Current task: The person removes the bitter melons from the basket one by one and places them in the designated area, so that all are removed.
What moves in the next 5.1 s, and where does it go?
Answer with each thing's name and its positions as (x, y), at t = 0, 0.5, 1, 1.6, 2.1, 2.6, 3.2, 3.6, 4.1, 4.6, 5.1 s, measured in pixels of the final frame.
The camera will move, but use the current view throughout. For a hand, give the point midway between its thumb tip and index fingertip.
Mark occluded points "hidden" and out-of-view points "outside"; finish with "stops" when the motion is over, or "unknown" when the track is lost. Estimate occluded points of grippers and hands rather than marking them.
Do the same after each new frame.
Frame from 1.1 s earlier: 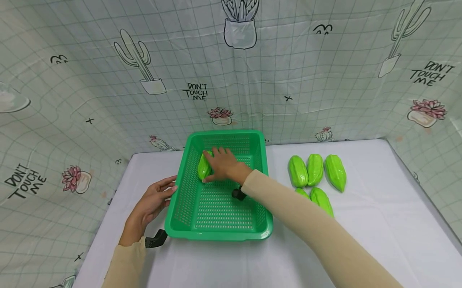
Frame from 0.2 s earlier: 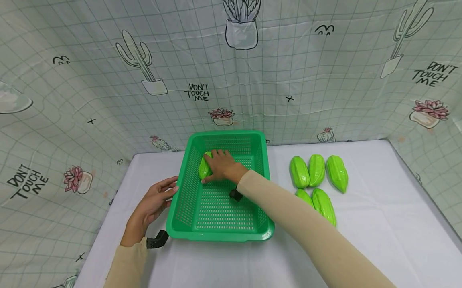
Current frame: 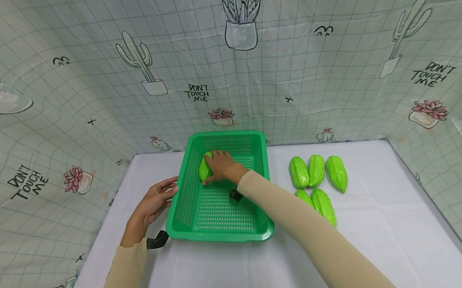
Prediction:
green bitter melon: (205, 167) (206, 173) (207, 176) (210, 180) (214, 182) (217, 178) (232, 177) (246, 177) (266, 177) (290, 181) (310, 190)
right hand: (206, 168) (207, 172) (208, 175) (211, 178) (214, 181) (218, 180) (234, 180) (248, 181) (268, 181) (293, 183) (312, 192)

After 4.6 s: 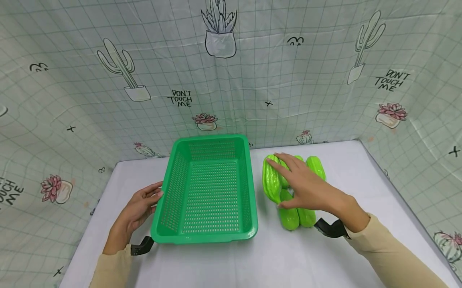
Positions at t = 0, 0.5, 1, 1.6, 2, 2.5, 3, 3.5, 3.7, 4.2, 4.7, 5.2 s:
green bitter melon: (271, 180) (290, 188) (310, 195) (324, 200) (326, 204) (325, 208) stops
right hand: (274, 182) (292, 190) (311, 197) (324, 201) (326, 206) (326, 209) (324, 210) (323, 210) (323, 209) (323, 209) (324, 209) (326, 206)

